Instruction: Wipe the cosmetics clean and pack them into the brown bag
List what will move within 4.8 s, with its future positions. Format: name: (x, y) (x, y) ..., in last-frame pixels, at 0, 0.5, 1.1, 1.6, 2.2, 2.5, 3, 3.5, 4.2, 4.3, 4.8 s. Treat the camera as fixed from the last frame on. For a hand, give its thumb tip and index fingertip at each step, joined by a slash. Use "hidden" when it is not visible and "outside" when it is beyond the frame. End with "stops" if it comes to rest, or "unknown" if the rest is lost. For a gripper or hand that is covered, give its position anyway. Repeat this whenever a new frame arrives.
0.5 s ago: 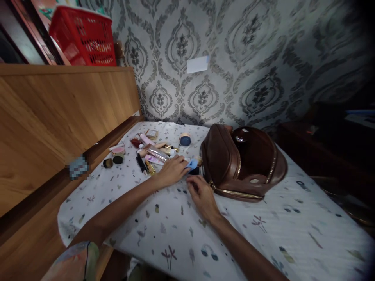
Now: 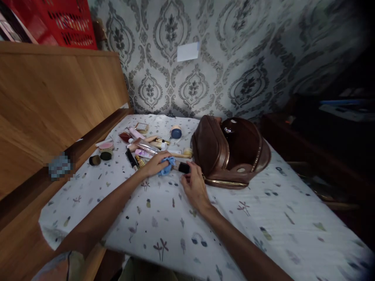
blue cleaning cloth: (167, 165) (185, 172) (169, 163) (164, 163) (169, 168) (165, 166) (166, 168) (168, 172) (169, 171) (171, 173) (170, 175)
foundation bottle with black cap: (179, 166) (184, 176) (178, 169) (180, 167) (183, 167) (180, 166) (183, 166) (185, 167) stops
left hand: (169, 161)/(175, 161) (180, 171)/(186, 169) (171, 158)/(173, 156) (171, 154)/(170, 153) (177, 158)/(175, 157) (172, 154)/(169, 152) (174, 155)/(174, 155) (178, 163)/(179, 160) (172, 155)/(175, 157) (176, 158)/(179, 161) (175, 160)/(173, 167)
right hand: (184, 176)/(184, 161) (183, 178)/(180, 172) (181, 177)/(180, 171) (185, 174)/(182, 167) (185, 172)/(185, 164) (182, 172)/(186, 164) (185, 168)/(188, 166) (186, 167)/(188, 167) (182, 171)/(185, 169) (182, 173)/(184, 169) (182, 172)/(189, 161)

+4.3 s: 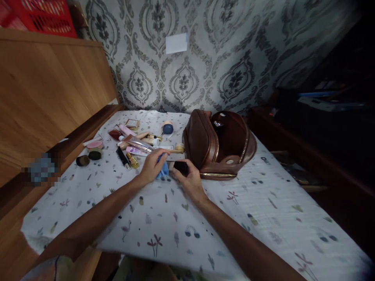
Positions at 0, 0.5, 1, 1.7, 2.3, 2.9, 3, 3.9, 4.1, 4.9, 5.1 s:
blue cleaning cloth: (163, 169) (162, 171) (164, 173) (162, 177) (160, 176) (162, 175) (162, 170) (158, 177) (159, 177) (157, 171) (157, 169)
foundation bottle with black cap: (176, 166) (175, 165) (176, 167) (172, 176) (170, 177) (172, 175) (173, 175) (168, 179) (169, 179) (166, 181) (164, 179)
left hand: (167, 154)/(170, 157) (167, 156)/(165, 163) (172, 157)/(172, 161) (171, 157)/(170, 164) (172, 156)/(169, 162) (171, 156)/(170, 161) (166, 152)/(167, 156) (168, 153)/(174, 162) (168, 153)/(172, 162) (156, 145)/(164, 163) (155, 145)/(167, 159)
right hand: (173, 168)/(175, 165) (173, 167)/(180, 156) (173, 167)/(173, 162) (167, 173)/(170, 172) (165, 176)/(169, 173) (169, 170)/(173, 157) (169, 170)/(173, 159) (167, 172)/(167, 161) (168, 171)/(169, 167) (160, 184)/(160, 173) (162, 183)/(162, 169)

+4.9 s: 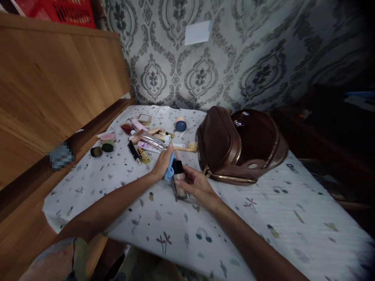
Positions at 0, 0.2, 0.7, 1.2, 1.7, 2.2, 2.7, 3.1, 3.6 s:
blue cleaning cloth: (170, 169) (170, 167) (175, 171) (174, 175) (177, 173) (220, 161) (225, 163) stops
foundation bottle with black cap: (179, 180) (178, 178) (183, 169) (195, 161) (206, 166) (349, 166) (354, 170) (264, 114) (229, 110)
left hand: (171, 142)/(177, 161) (169, 142)/(180, 158) (180, 147)/(189, 158) (184, 151)/(186, 167) (193, 150)/(188, 161) (235, 142)/(250, 138) (228, 144)/(245, 141) (230, 144)/(247, 140) (227, 145)/(246, 139)
right hand: (173, 182)/(172, 171) (175, 181)/(175, 168) (179, 175)/(185, 163) (190, 165)/(200, 158) (199, 171)/(208, 151) (340, 174)/(361, 157) (348, 174)/(362, 161) (260, 116)/(267, 101) (230, 119)/(226, 110)

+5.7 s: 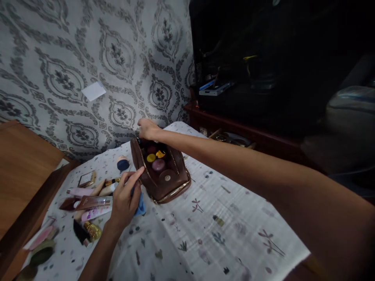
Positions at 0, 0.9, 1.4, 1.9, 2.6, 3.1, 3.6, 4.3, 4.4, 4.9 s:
blue cleaning cloth: (141, 205) (138, 205) hidden hidden (110, 204) (107, 212) (106, 230) (115, 222) (116, 223) (121, 234)
pale gold tube with white cap: (109, 189) (109, 189) (109, 189) (109, 189) (113, 184) (108, 193) (124, 203) (129, 210) (129, 211) (133, 221)
left hand: (137, 182)/(144, 168) (139, 192)/(138, 174) (110, 204)/(116, 194) (101, 201)/(106, 194) (109, 189)/(117, 184) (112, 193)/(113, 186) (112, 198)/(108, 191) (106, 198)/(115, 196) (108, 199)/(117, 195) (115, 201)/(124, 208)

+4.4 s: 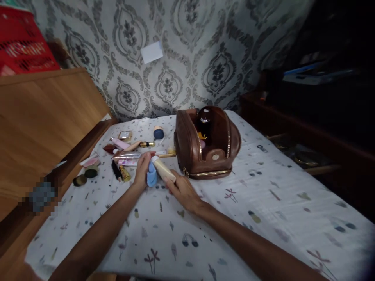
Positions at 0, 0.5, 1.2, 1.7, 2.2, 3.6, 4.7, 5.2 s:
blue cleaning cloth: (152, 175) (154, 184) (133, 186) (136, 192) (138, 189) (135, 191) (128, 202) (151, 182)
pale gold tube with white cap: (164, 170) (166, 180) (163, 181) (160, 186) (161, 182) (159, 186) (146, 201) (150, 190)
left hand: (151, 152)/(155, 154) (156, 157)/(159, 167) (150, 167)/(158, 167) (147, 167)/(148, 180) (145, 164)/(155, 168) (147, 174)/(153, 167) (151, 198)/(157, 194) (143, 167)/(150, 168)
right hand: (165, 177)/(163, 179) (160, 184)/(160, 176) (160, 183)/(160, 175) (158, 191)/(158, 178) (159, 184)/(161, 177) (161, 180)/(159, 181) (158, 186)/(155, 178) (157, 189)/(160, 182)

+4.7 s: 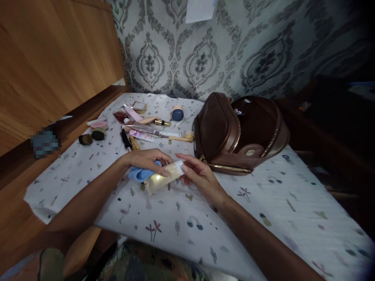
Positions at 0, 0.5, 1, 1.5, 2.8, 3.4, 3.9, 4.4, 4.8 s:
blue cleaning cloth: (142, 173) (173, 159) (171, 157) (156, 157) (171, 154) (167, 162) (169, 160) (151, 158) (171, 163)
pale gold tube with white cap: (164, 176) (170, 167) (167, 168) (167, 168) (168, 170) (166, 177) (168, 168) stops
left hand: (170, 175)/(174, 173) (170, 141)/(174, 144) (169, 158)/(173, 159) (157, 152)/(163, 153) (174, 150)/(174, 152) (176, 154)/(180, 156) (178, 158)/(177, 159) (162, 157)/(158, 158) (179, 161)/(181, 161)
right hand: (182, 165)/(175, 156) (178, 167)/(179, 162) (177, 170)/(179, 163) (176, 170)/(178, 164) (177, 170)/(179, 164) (178, 172)/(179, 165) (179, 167)/(181, 161) (180, 167)/(179, 156) (177, 170)/(177, 160)

